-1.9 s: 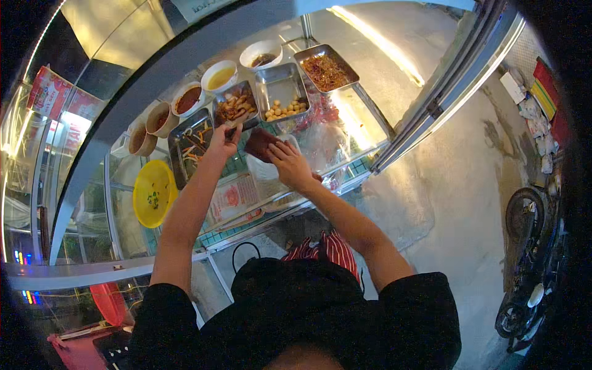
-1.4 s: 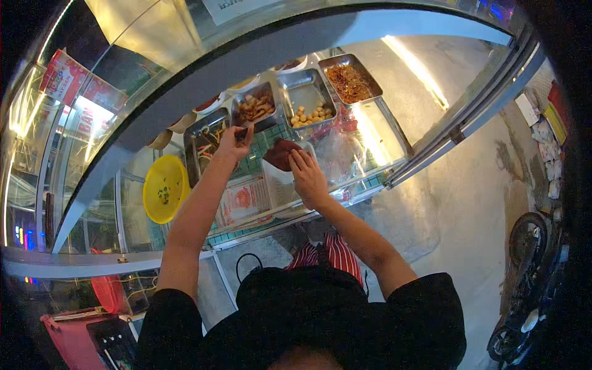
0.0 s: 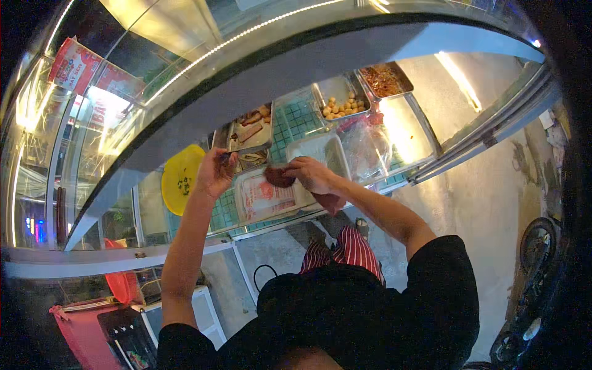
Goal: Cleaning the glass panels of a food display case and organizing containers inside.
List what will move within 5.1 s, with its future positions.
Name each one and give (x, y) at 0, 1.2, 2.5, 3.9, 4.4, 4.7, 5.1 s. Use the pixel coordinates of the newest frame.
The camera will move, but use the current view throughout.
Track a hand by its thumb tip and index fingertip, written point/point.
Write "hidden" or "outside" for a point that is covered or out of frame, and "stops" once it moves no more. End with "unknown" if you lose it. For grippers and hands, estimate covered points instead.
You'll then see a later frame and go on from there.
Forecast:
dark red cleaning cloth: (280, 176) (338, 162) (403, 136) (279, 190) (253, 190) (242, 179) (227, 165)
round yellow colander: (183, 179) (183, 179) (183, 179) (190, 176) (182, 196) (194, 237) (209, 245)
steel tray of sliced meat: (252, 129) (290, 104) stops
left hand: (222, 149)/(228, 152) (275, 131)/(277, 134) (288, 179)/(289, 171) (195, 193)/(196, 198) (195, 224)/(196, 216) (210, 266)/(207, 254) (224, 272)/(214, 262)
right hand: (299, 173)/(285, 169) (339, 163)/(335, 151) (396, 143)/(398, 133) (281, 189)/(274, 180) (259, 192)/(253, 176) (224, 238)/(217, 230) (235, 223)/(222, 210)

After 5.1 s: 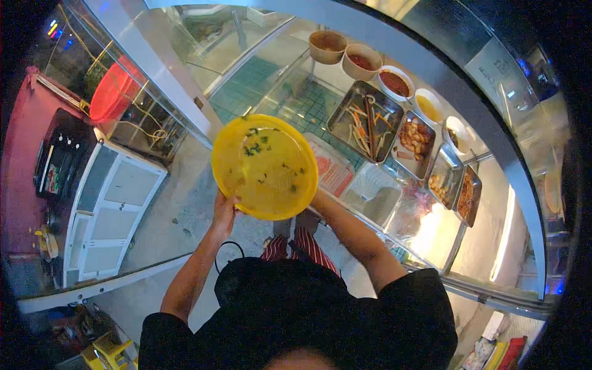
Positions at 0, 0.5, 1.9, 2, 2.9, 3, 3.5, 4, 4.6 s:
dark red cleaning cloth: (325, 120) (321, 95) (292, 88) (281, 93) (258, 162) (255, 153) (243, 170) (299, 109) (345, 162)
round yellow colander: (265, 166) (265, 180) (243, 198) (244, 198) (237, 207) (233, 208) (225, 230) (226, 239) (223, 244)
left hand: (238, 196)/(234, 178) (241, 215)/(234, 201) (230, 234)/(221, 223) (228, 233)/(222, 224) (220, 239)/(209, 229) (214, 242)/(201, 229) (211, 260)/(204, 250) (216, 264)/(213, 259) (211, 268)/(207, 256)
right hand: (284, 167)/(286, 146) (327, 84)/(324, 75) (296, 86)/(299, 73) (282, 99)/(281, 86) (262, 161)/(249, 157) (263, 149)/(253, 142) (240, 165)/(239, 164) (300, 100)/(304, 96) (347, 174)/(350, 165)

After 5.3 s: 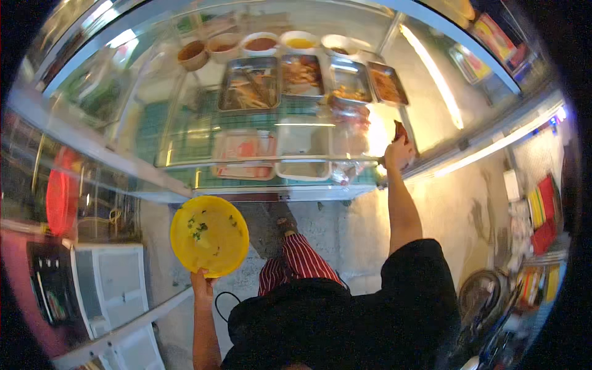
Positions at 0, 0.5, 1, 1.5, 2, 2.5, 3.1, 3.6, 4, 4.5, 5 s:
dark red cleaning cloth: (399, 137) (234, 143) (202, 109) (192, 93) (177, 137) (301, 135) (255, 141) (228, 187) (378, 141) (271, 150) (380, 123)
round yellow colander: (209, 236) (202, 227) (190, 208) (191, 206) (184, 179) (180, 109) (189, 96) stops
left hand: (208, 271)/(204, 260) (209, 260)/(204, 250) (199, 248)/(194, 240) (201, 247)/(195, 240) (184, 224)/(186, 214) (177, 137)/(180, 134) (185, 165)/(179, 160) (183, 231)/(179, 223) (207, 239)/(206, 231) (240, 213)/(241, 204) (266, 218)/(265, 210)
right hand: (395, 144)/(401, 136) (244, 154)/(239, 135) (199, 118)/(211, 101) (186, 95)/(192, 83) (177, 156)/(168, 155) (317, 154)/(308, 139) (266, 157)/(258, 139) (237, 178)/(226, 175) (382, 149)/(382, 132) (283, 165)/(279, 145) (376, 133)/(379, 115)

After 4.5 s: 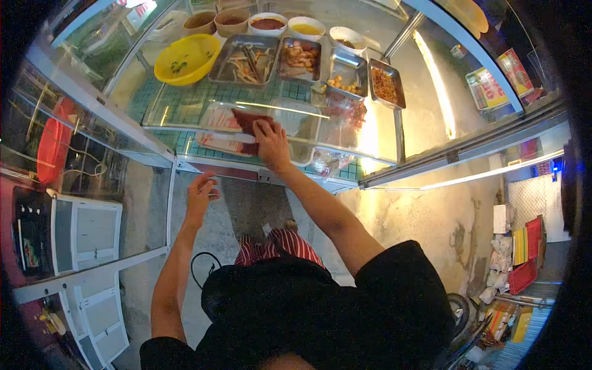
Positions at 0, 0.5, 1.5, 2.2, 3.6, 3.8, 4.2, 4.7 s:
dark red cleaning cloth: (250, 125) (368, 119) (192, 105) (196, 102) stops
white rectangular plastic basket: (298, 131) (298, 131) (298, 131) (288, 141) (181, 234) (158, 246) (173, 223) (176, 202)
left hand: (209, 182)/(213, 174) (235, 193)/(235, 184) (210, 101)/(202, 98) (197, 150)/(191, 140) (188, 276)/(165, 277) (174, 278)/(151, 283) (171, 267)/(165, 261) (149, 262)/(145, 246)
right hand: (262, 144)/(260, 123) (364, 130)/(370, 112) (352, 100)/(358, 96) (298, 167)/(291, 170) (231, 187)/(226, 199) (227, 185)/(220, 199) (202, 170)/(185, 185) (198, 163)/(194, 154)

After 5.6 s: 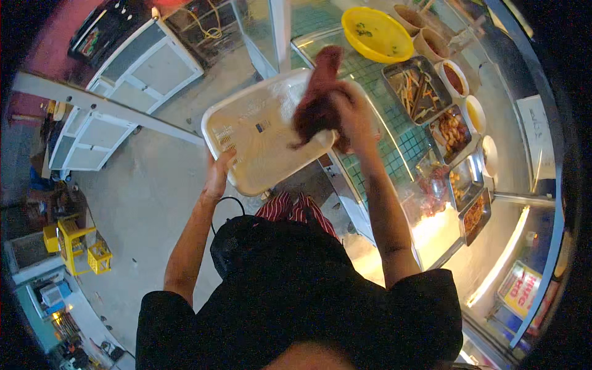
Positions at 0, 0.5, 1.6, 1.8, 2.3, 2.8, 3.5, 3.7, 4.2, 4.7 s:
dark red cleaning cloth: (319, 102) (282, 121) (312, 90) (285, 128) (327, 118) (309, 153) (349, 138) (315, 145) (404, 147) (415, 160)
white rectangular plastic basket: (268, 129) (322, 135) (293, 112) (293, 115) (292, 118) (303, 123) (282, 107) (315, 121) (266, 120) (267, 145)
left hand: (230, 149)/(230, 137) (268, 159)/(259, 129) (254, 145)/(229, 108) (255, 152)/(222, 111) (253, 153)/(226, 112) (265, 159)/(257, 142) (245, 141)/(236, 126) (272, 158)/(246, 129) (223, 153)/(228, 143) (230, 165)/(243, 159)
right hand: (338, 94)/(335, 86) (273, 129)/(283, 107) (320, 90)/(322, 76) (290, 137)/(289, 119) (331, 124)/(323, 104) (319, 158)/(314, 142) (351, 156)/(344, 142) (324, 165)/(325, 147) (403, 165)/(408, 148) (327, 195)/(323, 186)

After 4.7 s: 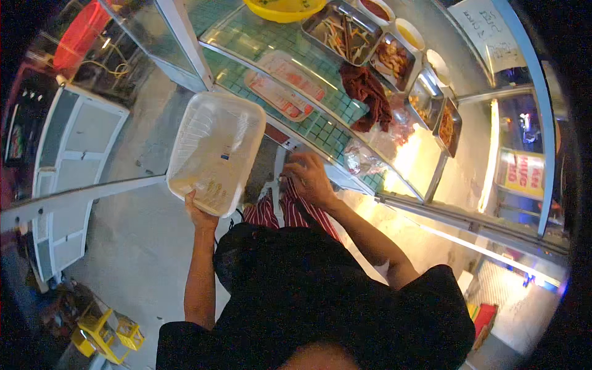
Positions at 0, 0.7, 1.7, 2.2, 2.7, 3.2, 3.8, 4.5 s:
white rectangular plastic basket: (216, 153) (251, 180) (272, 187) (273, 190) (275, 187) (286, 185) (288, 180) (297, 168)
large clear plastic bag with red print: (366, 153) (366, 153) (377, 155) (374, 152) (373, 165) (354, 192) (327, 161) (308, 155)
left hand: (192, 192)/(201, 178) (210, 193)/(221, 191) (238, 200)/(245, 197) (239, 200)/(244, 198) (248, 192)/(251, 190) (268, 194)/(254, 168) (262, 191)/(255, 175) (279, 179)/(273, 168)
right hand: (297, 172)/(289, 166) (359, 171)/(367, 176) (383, 163)/(388, 163) (352, 151)/(356, 149) (390, 177)/(389, 175) (358, 206)/(356, 200) (326, 180)/(325, 178) (380, 175)/(385, 170)

